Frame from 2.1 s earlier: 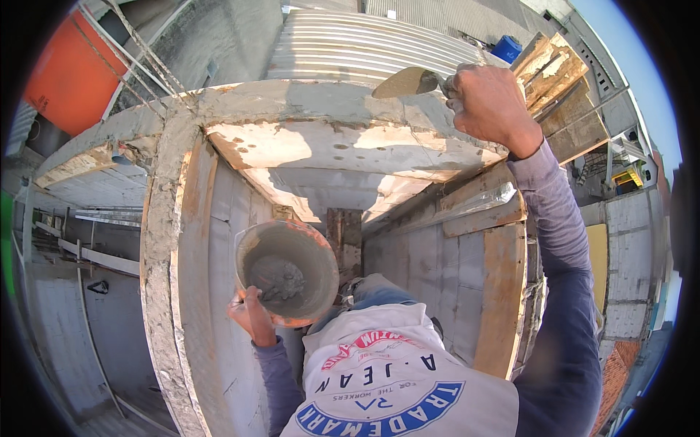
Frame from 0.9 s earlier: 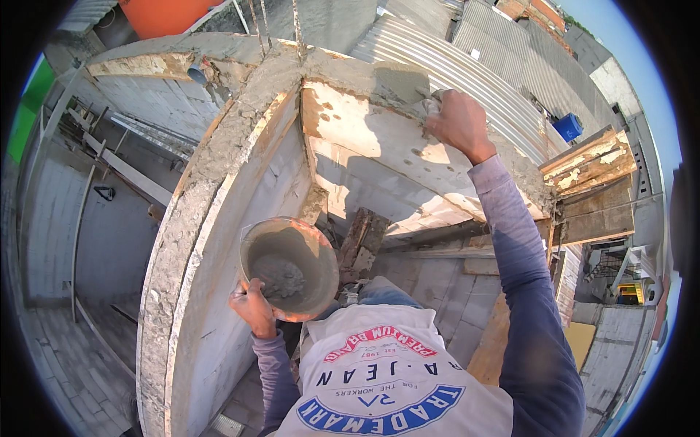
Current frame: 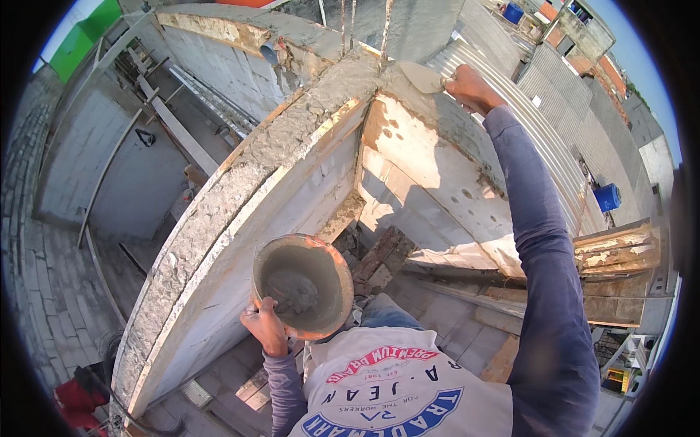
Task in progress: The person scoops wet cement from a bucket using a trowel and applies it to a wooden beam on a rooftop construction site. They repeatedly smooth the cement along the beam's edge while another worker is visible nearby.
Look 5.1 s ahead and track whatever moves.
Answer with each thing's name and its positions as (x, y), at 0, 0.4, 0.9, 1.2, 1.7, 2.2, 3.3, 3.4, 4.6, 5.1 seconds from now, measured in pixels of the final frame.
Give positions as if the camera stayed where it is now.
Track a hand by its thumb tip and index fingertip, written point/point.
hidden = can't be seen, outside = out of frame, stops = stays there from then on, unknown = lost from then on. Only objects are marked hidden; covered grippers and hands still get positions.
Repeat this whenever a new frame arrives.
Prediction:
orange cement bucket: (303, 286) (299, 285) (318, 261) (393, 229) (399, 218) (411, 220) (438, 250) (433, 249) (374, 253) (362, 251)
trowel with wooden handle: (434, 82) (452, 96) (495, 158) (409, 213) (395, 236) (440, 212) (493, 303) (500, 305) (596, 317) (562, 260)
left hand: (268, 300)/(271, 300) (267, 299)/(270, 300) (283, 268)/(286, 267) (355, 215)/(361, 211) (364, 202)/(378, 174) (382, 218)/(402, 190) (395, 236)/(390, 246) (393, 235)/(386, 245) (335, 242)/(333, 249) (328, 240)/(327, 245)
right hand: (447, 87)/(460, 91) (466, 104)/(478, 113) (517, 180)/(519, 176) (411, 257)/(415, 243) (413, 267)/(416, 263) (432, 247)/(440, 237) (510, 323)/(492, 327) (520, 325)/(501, 327) (585, 342)/(585, 344) (567, 272)/(558, 263)

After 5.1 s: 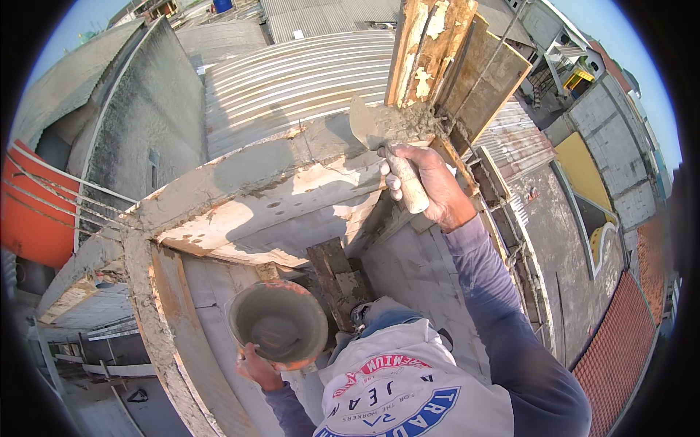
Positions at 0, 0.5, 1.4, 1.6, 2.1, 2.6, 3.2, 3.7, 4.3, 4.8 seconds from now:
orange cement bucket: (277, 324) (269, 342) (257, 332) (259, 330) (262, 333) (268, 337) (282, 363) (278, 344) (260, 309) (255, 308)
trowel with wooden handle: (382, 147) (379, 141) (406, 172) (418, 146) (417, 148) (404, 185) (423, 308) (364, 261) (255, 285) (284, 291)
left hand: (252, 347)/(256, 350) (243, 365)/(247, 367) (229, 357)/(235, 358) (232, 353)/(238, 356) (235, 360)/(242, 361) (240, 358)/(246, 360) (282, 381)/(287, 384) (282, 382)/(281, 377) (266, 350)/(263, 340) (262, 343)/(263, 340)
right hand: (397, 148)/(383, 153) (389, 144)/(378, 143) (422, 176)/(411, 183) (430, 150)/(418, 157) (431, 157)/(417, 153) (426, 199)/(409, 195) (428, 317)/(432, 320) (380, 273)/(384, 274) (292, 302)/(276, 284) (325, 305)/(310, 291)

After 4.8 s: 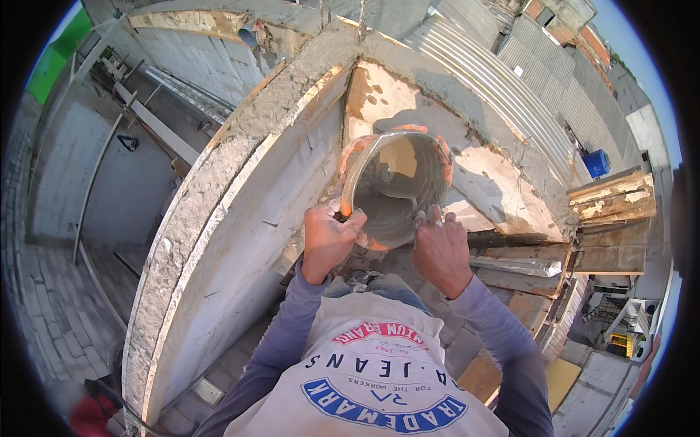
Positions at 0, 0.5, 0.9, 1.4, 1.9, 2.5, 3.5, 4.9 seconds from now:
orange cement bucket: (394, 188) (406, 179) (398, 191) (318, 210) (300, 237) (279, 159) (96, 262) hidden
trowel with wooden handle: (411, 203) (437, 197) (392, 220) (380, 107) (330, 38) (493, 6) (221, 144) (242, 130)
left hand: (361, 215)/(362, 214) (374, 221)/(377, 200) (365, 220)/(362, 221) (299, 243)/(302, 244) (292, 270)/(295, 269) (245, 234)/(249, 228) (95, 291)/(98, 288) (142, 313)/(136, 312)
right hand: (425, 245)/(428, 225) (442, 207)/(452, 201) (413, 226)/(405, 221) (426, 118)/(417, 123) (386, 52)/(381, 38) (497, 49)/(496, 50) (236, 179)/(250, 170) (261, 159)/(271, 141)

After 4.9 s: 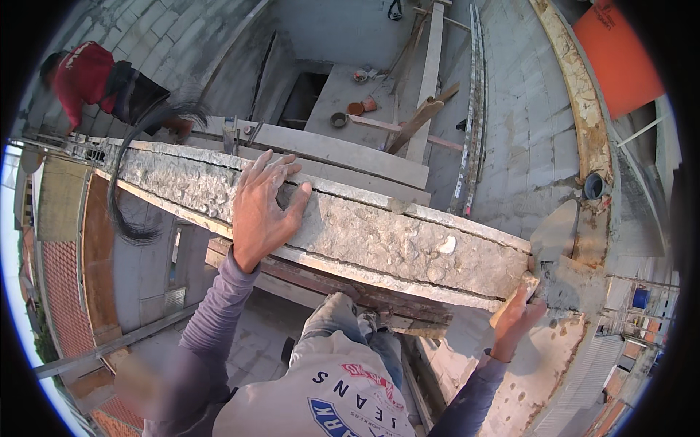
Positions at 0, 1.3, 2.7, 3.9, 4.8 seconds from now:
trowel with wooden handle: (541, 257) (538, 235) (407, 175) (406, 151) (271, 132)
left hand: (306, 189)/(295, 169) (307, 167)/(295, 159) (318, 174)/(310, 163) unknown
right hand: (522, 290)/(533, 288) (525, 249)/(528, 255) (416, 189)/(415, 183) (414, 163)/(419, 168) (288, 136)/(299, 139)

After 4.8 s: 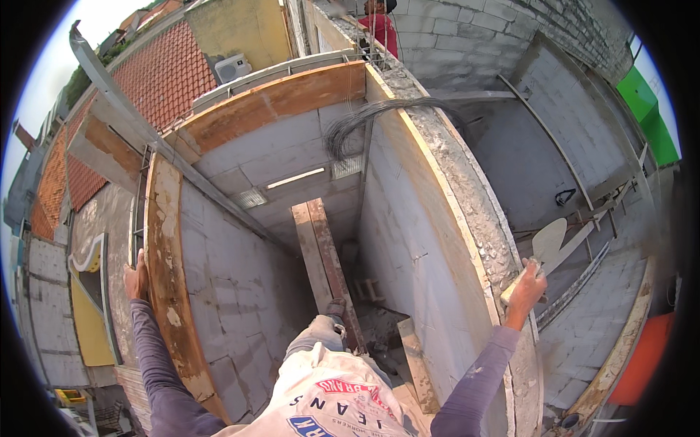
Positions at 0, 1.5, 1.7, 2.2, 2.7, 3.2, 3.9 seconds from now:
trowel with wooden handle: (538, 256) (510, 289) (509, 286) (525, 248) (508, 246) (484, 223) hidden
left hand: (140, 252)/(121, 261) (146, 237)/(148, 246) (143, 238)/(148, 250) (151, 239)/(140, 254) (152, 243)/(135, 247) (152, 252)/(128, 259) (160, 254)/(130, 262)
right hand: (531, 261)/(524, 264) (527, 254)/(520, 259) (525, 251)/(519, 255) (525, 249)/(517, 249) (525, 261)/(536, 246) (347, 108)/(361, 97) (418, 104)/(431, 103)

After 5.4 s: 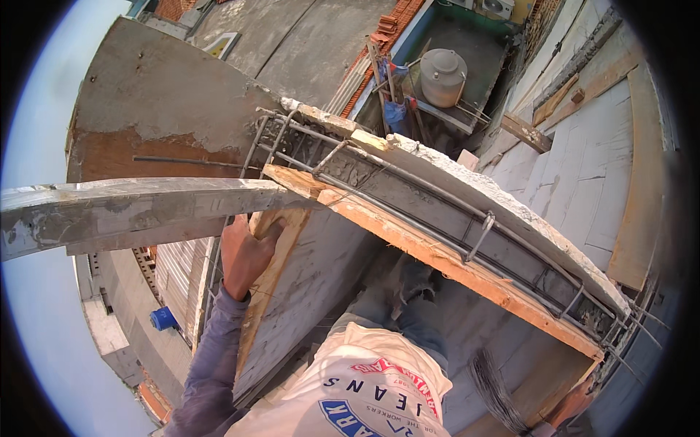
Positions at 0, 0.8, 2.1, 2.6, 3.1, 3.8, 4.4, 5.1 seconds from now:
left hand: (281, 223)/(262, 206) (266, 252)/(268, 237) (254, 256)/(253, 249) (280, 222)/(270, 219) (278, 218)/(263, 199) (277, 211)/(259, 195) (278, 209)/(252, 184) (289, 202)/(264, 176)
right hand: (588, 378)/(594, 380) (594, 378)/(602, 381) (583, 393)/(590, 391) (584, 389)/(588, 387) (584, 375)/(591, 379) stops

